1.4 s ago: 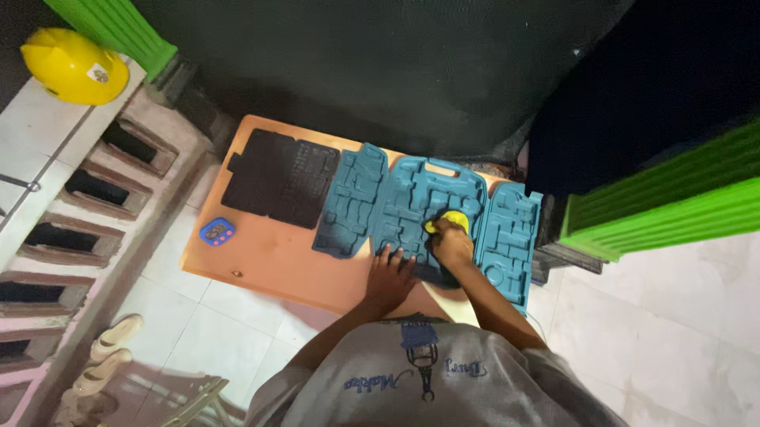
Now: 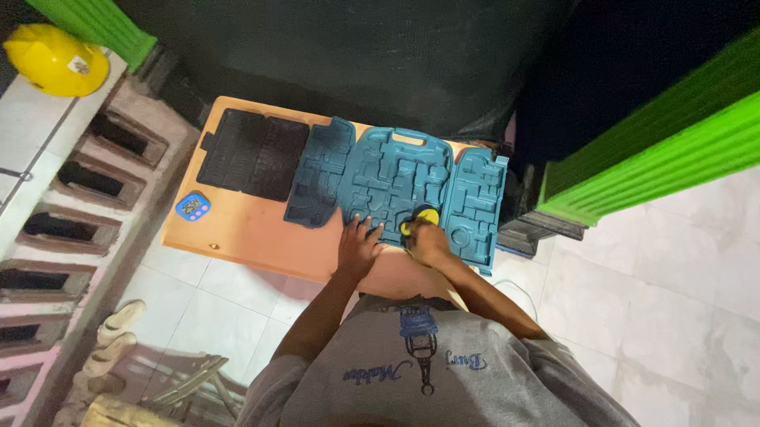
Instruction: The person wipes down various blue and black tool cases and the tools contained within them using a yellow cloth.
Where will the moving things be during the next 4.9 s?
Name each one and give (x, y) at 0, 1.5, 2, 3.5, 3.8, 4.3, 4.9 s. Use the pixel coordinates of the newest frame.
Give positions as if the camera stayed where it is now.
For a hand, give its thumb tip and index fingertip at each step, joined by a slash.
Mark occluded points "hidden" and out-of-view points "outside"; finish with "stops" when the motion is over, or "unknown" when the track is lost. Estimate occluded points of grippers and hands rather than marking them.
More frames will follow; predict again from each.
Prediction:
yellow cloth with black trim: (422, 221) (384, 226) (367, 219) (394, 230) (387, 223) (412, 228) (415, 224)
left hand: (384, 244)/(381, 223) (378, 245)/(360, 222) (366, 243)/(351, 224) (387, 248)/(360, 223) (387, 245)/(360, 221) (390, 246)/(366, 223) (389, 248)/(366, 226)
right hand: (413, 235)/(410, 224) (378, 244)/(370, 231) (358, 235)/(351, 222) (406, 259)/(387, 239) (385, 242)/(369, 225) (418, 249)/(410, 236) (410, 240)/(404, 231)

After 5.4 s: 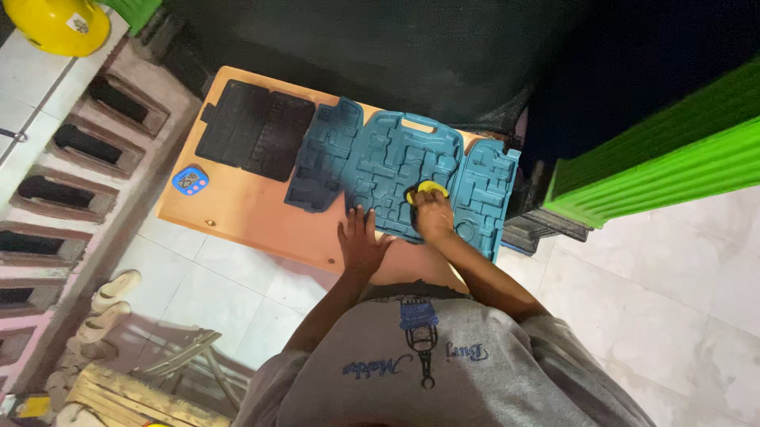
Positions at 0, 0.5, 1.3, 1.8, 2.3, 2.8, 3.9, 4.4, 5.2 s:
yellow cloth with black trim: (427, 192) (414, 194) (397, 192) (395, 194) (442, 180) (446, 187) (456, 136) stops
right hand: (420, 207)/(416, 196) (419, 193)/(418, 175) (389, 213)/(384, 200) (390, 216)/(384, 202) (430, 199)/(442, 183) (457, 180)/(460, 166) (446, 157)/(447, 141) (442, 159)/(445, 137) (440, 149)/(445, 137)

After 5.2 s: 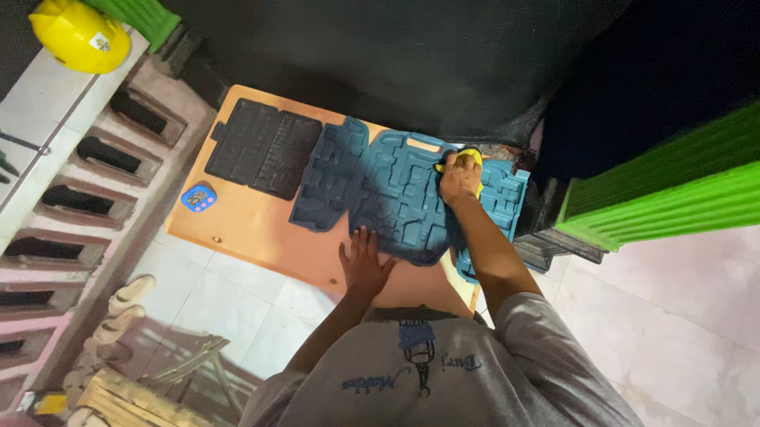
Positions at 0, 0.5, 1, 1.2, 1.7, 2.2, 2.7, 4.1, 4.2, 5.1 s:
yellow cloth with black trim: (464, 161) (449, 166) (459, 164) (450, 165) (458, 168) (452, 191) (430, 190) (425, 215) (420, 215) (431, 201)
right hand: (445, 170)/(452, 157) (443, 177)/(444, 156) (431, 173)/(449, 155) (431, 181)/(445, 155) (421, 181)/(441, 153) (440, 197)/(442, 181) (415, 206)/(409, 186) (417, 225)/(414, 217) (419, 222)/(416, 212) (435, 213)/(434, 196)

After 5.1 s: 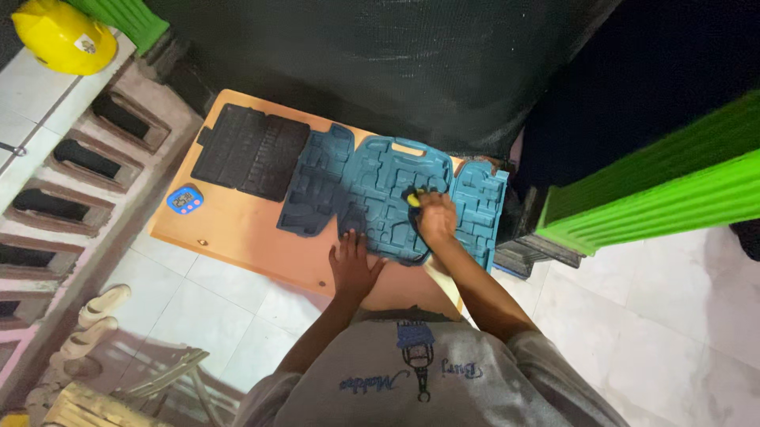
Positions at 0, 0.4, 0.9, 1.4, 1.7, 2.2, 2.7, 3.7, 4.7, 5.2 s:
yellow cloth with black trim: (418, 200) (417, 219) (415, 239) (415, 252) (409, 224) (412, 208) (421, 200) (407, 218) (412, 258) (409, 297)
left hand: (385, 258)/(361, 233) (385, 257)/(362, 232) (386, 258)/(362, 234) (385, 260)/(362, 236) (386, 259)/(362, 234) (386, 259)/(362, 235) (385, 256)/(362, 231) (385, 259)/(362, 235) (386, 260)/(364, 237) (377, 263)/(370, 249)
right hand: (422, 212)/(421, 195) (415, 227)/(414, 215) (413, 249)/(414, 244) (413, 259)/(407, 251) (410, 232)/(408, 217) (413, 216)/(412, 198) (403, 195)/(403, 184) (404, 223)/(402, 211) (412, 275)/(408, 259) (413, 315)/(415, 302)

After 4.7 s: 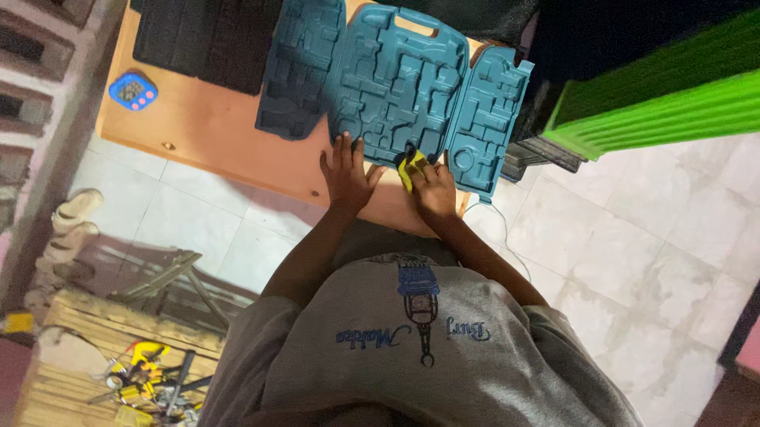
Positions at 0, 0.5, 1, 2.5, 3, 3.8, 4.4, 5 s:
yellow cloth with black trim: (413, 166) (409, 208) (418, 211) (400, 143) (457, 94) hidden hidden (373, 105)
blue three-panel tool case: (397, 87) (397, 87) (396, 99) (393, 50) (369, 11) outside outside (379, 17)
left hand: (384, 167)/(358, 141) (373, 170)/(366, 154) (368, 155)/(336, 150) (313, 88)/(331, 59) (297, 54)/(284, 0) (312, 35)/outside (284, 42)/outside (324, 58)/(304, 8)
right hand: (412, 184)/(410, 167) (412, 226)/(415, 213) (422, 223)/(427, 208) (392, 150)/(396, 145) (443, 98)/(471, 86) (377, 78)/(381, 67) (340, 71)/(339, 58) (373, 117)/(370, 109)

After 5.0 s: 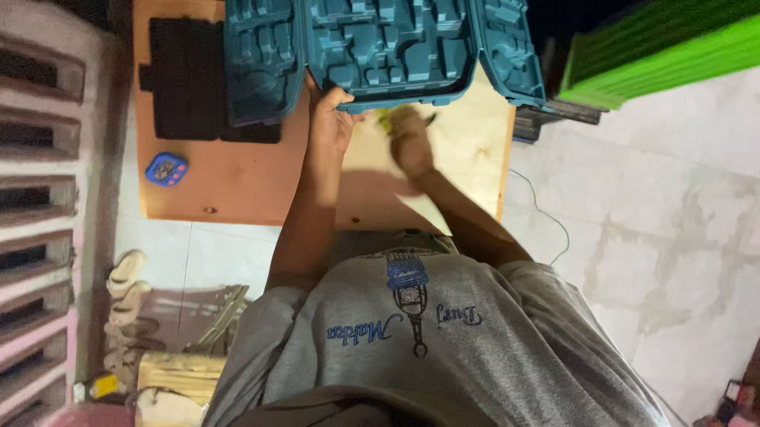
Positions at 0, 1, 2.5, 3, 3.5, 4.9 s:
yellow cloth with black trim: (393, 121) (437, 154) (431, 158) (422, 157) (338, 158) (249, 154)
blue three-panel tool case: (389, 43) (413, 82) (414, 100) stops
black socket tool case: (196, 81) (196, 81) (196, 81) (196, 81) (196, 81) (221, 70)
left hand: (346, 98)/(312, 52) (365, 133)/(333, 84) (361, 161)/(346, 135) (348, 164)/(344, 152) (261, 167)/(241, 162) (138, 96)/(145, 91)
right hand: (396, 132)/(391, 125) (434, 162)/(438, 143) (431, 185)/(430, 167) (432, 173)/(428, 156) (354, 175)/(348, 159) (259, 190)/(240, 165)

